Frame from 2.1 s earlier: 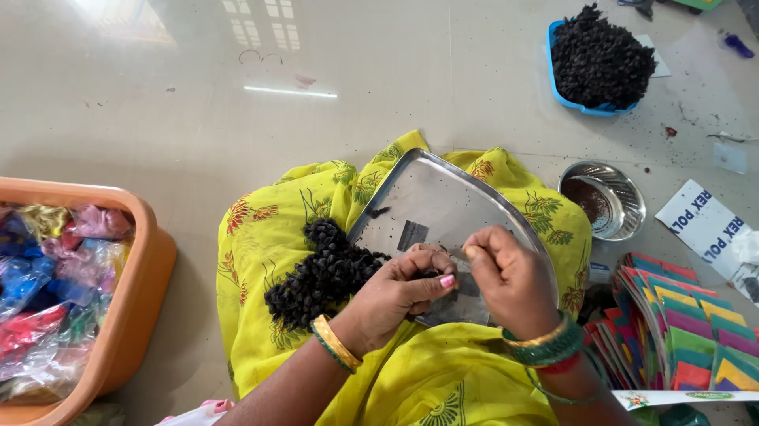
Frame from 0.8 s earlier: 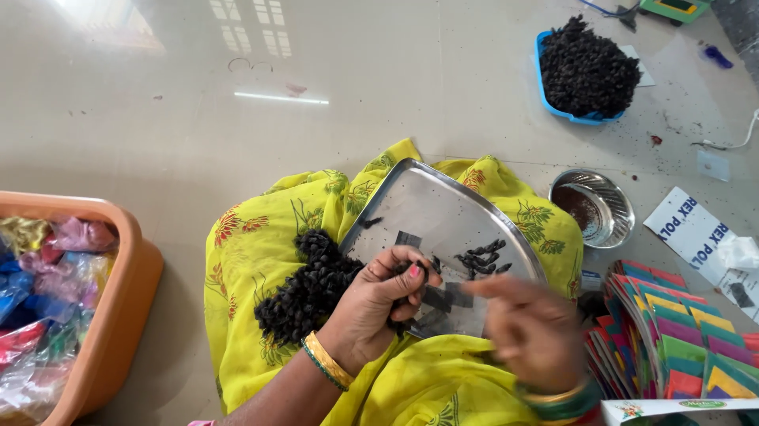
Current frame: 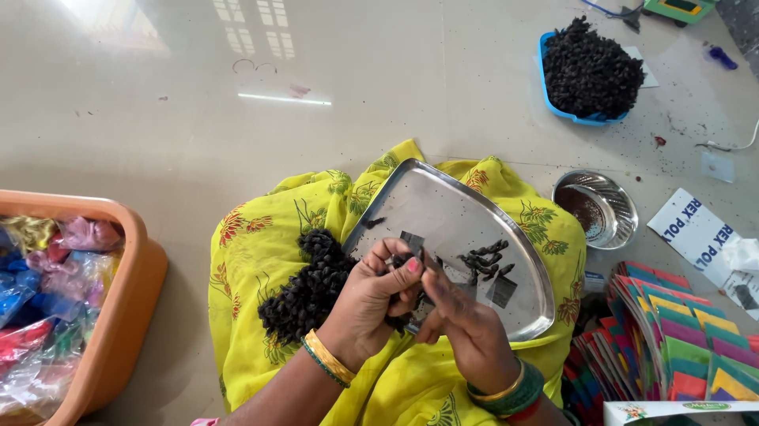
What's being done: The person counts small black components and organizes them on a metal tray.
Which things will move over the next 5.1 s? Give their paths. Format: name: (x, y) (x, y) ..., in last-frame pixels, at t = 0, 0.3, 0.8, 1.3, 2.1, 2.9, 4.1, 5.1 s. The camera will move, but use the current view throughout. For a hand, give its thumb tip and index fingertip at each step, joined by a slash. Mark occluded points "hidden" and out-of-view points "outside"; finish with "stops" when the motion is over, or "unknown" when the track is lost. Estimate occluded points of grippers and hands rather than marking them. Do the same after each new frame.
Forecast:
small bundle of black pieces: (402, 263) (400, 271) (438, 339) (441, 333) (408, 273) (418, 272) (407, 272) (394, 257)
single black piece: (375, 221) (375, 221) (375, 221) (379, 224) (424, 267) hidden hidden hidden
left hand: (412, 261)/(406, 255) (416, 264)/(416, 259) (450, 361)/(451, 348) (454, 358)/(451, 345) (425, 282)/(423, 276) (428, 280)/(427, 273) (427, 272)/(421, 263) (408, 254)/(410, 250)
right hand: (441, 316)/(434, 268) (471, 316)/(463, 281) (537, 260)/(527, 241) (387, 225)/(389, 219) (435, 279)/(434, 258) (445, 258)/(439, 258) (546, 271)/(551, 219) (577, 275)/(618, 209)

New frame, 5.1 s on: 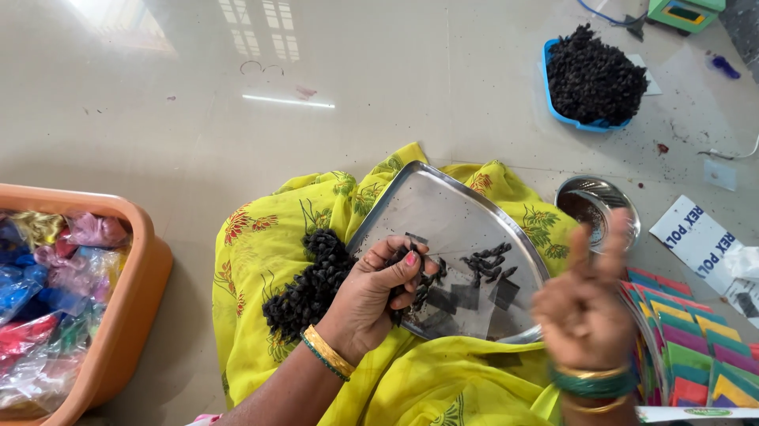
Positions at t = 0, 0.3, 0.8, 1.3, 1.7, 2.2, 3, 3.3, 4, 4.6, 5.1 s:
small bundle of black pieces: (401, 257) (395, 255) (400, 259) (374, 247) (436, 375) (436, 376) (386, 267) (357, 229) (408, 275) (408, 283) (394, 285)
black garland cluster: (311, 288) (311, 288) (311, 288) (311, 288) (311, 288) (311, 283) (303, 266) (288, 273) (317, 278) stops
left hand: (414, 254)/(417, 251) (408, 254)/(405, 245) (411, 259)/(402, 251) (399, 251)/(402, 248) (437, 397)/(439, 382) (430, 389)/(435, 379) (408, 286)/(410, 285) (378, 230)/(378, 229) (434, 287)/(433, 284) (426, 295)/(413, 289) (418, 265)/(416, 267)
right hand: (581, 277)/(621, 213) (526, 382)/(498, 369) (436, 315)/(449, 253) (698, 306)/(715, 317) (582, 277)/(572, 244) (383, 285)/(360, 258) (387, 266)/(377, 239) (358, 238)/(353, 231) (475, 276)/(465, 265) (721, 394)/(733, 359) (507, 275)/(503, 265)

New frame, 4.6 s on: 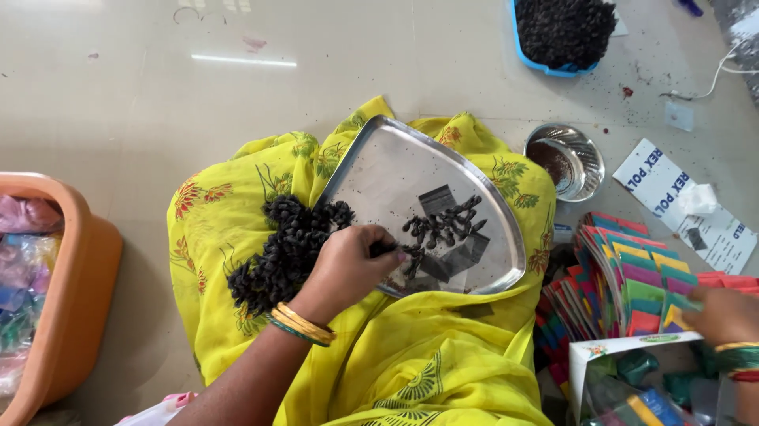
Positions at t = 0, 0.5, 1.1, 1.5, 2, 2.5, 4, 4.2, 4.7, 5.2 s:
small bundle of black pieces: (382, 248) (367, 252) (384, 242) (376, 231) (388, 241) (374, 236) (382, 234) (382, 233) (382, 238) (372, 229)
left hand: (402, 259)/(388, 255) (391, 231)/(389, 232) (411, 250)/(412, 246) (406, 237)/(403, 234) (410, 241)/(409, 234) (404, 229)/(402, 225) (396, 234)/(395, 217) (399, 236)/(404, 228) (403, 240)/(392, 231) (390, 231)/(382, 219)
right hand: (675, 324)/(687, 293) (482, 232)/(478, 222) (429, 252)/(426, 240) (453, 255)/(441, 245) (422, 245)/(418, 249) (442, 243)/(436, 247) (432, 288)/(421, 252) (480, 271)/(478, 228) (493, 280)/(501, 193) (420, 279)/(405, 237)

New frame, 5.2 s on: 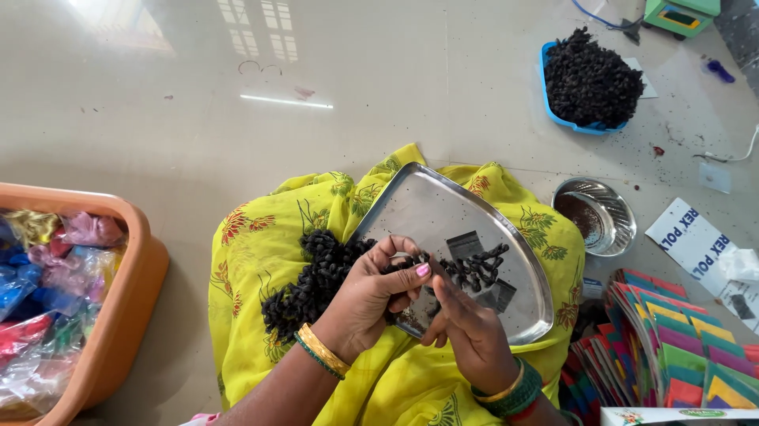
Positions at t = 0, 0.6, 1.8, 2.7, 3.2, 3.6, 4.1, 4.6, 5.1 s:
small bundle of black pieces: (406, 264) (415, 290) (417, 281) (409, 259) (410, 270) (433, 287) (416, 275) (408, 265) (394, 250)
left hand: (422, 266)/(415, 255) (430, 302)/(432, 294) (439, 290)/(439, 289) (428, 263)/(430, 261) (436, 271)/(434, 266) (447, 293)/(451, 293) (434, 279)/(425, 270) (420, 265)/(426, 245) (408, 253)/(407, 241)
right hand: (446, 317)/(436, 273) (671, 339)/(675, 314) (461, 295)/(455, 291) (456, 325)/(448, 328) (483, 285)/(477, 287) (483, 256)/(478, 260) (494, 401)/(474, 395) (454, 320)/(428, 289) (531, 363)/(500, 356)

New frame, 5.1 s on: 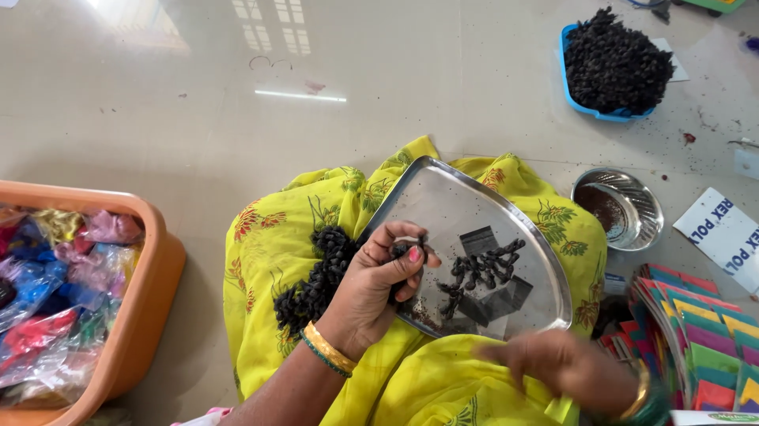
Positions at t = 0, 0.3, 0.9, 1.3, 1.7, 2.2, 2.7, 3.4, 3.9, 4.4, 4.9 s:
small bundle of black pieces: (404, 248) (429, 282) (406, 259) (422, 280) (436, 311) (412, 275) (425, 277) (420, 271) (431, 277) stops
left hand: (418, 252)/(417, 239) (449, 289)/(435, 278) (423, 258)/(427, 251) (447, 289)/(442, 286) (457, 332)/(451, 319) (436, 270)/(433, 270) (443, 280)/(443, 281) (446, 280)/(445, 272) (457, 286)/(450, 278) (452, 283)/(452, 275) (449, 283)/(438, 270)
right hand: (547, 363)/(515, 356) (463, 302)/(506, 211) (567, 313)/(560, 291) outside/(750, 344) (528, 298)/(505, 280) (510, 256)/(507, 242) (468, 288)/(459, 281) (499, 290)/(490, 293) (491, 249)/(485, 250) (457, 280)/(449, 281) (533, 313)/(516, 284)

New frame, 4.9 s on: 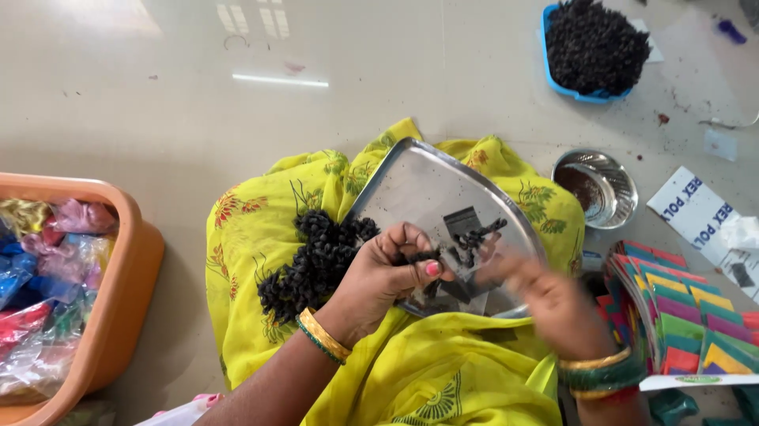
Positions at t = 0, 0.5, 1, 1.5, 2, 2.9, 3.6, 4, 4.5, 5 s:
small bundle of black pieces: (419, 257) (408, 255) (397, 241) (413, 258) (396, 249) (408, 258) (416, 267) (409, 250) (427, 268) (414, 258)
left hand: (436, 264)/(424, 252) (431, 259)/(421, 254) (411, 243)/(415, 237) (435, 266)/(424, 257) (418, 246)/(422, 244) (430, 265)/(425, 263) (440, 283)/(438, 277) (434, 262)/(433, 256) (450, 275)/(445, 262) (443, 263)/(441, 257)
right hand: (518, 292)/(501, 264) (445, 299)/(448, 240) (577, 261)/(608, 206) (434, 294)/(469, 215) (500, 294)/(499, 257) (453, 253)/(459, 248) (454, 275)/(455, 255) (482, 273)/(473, 268) (475, 235)/(469, 240) (505, 260)/(498, 263)

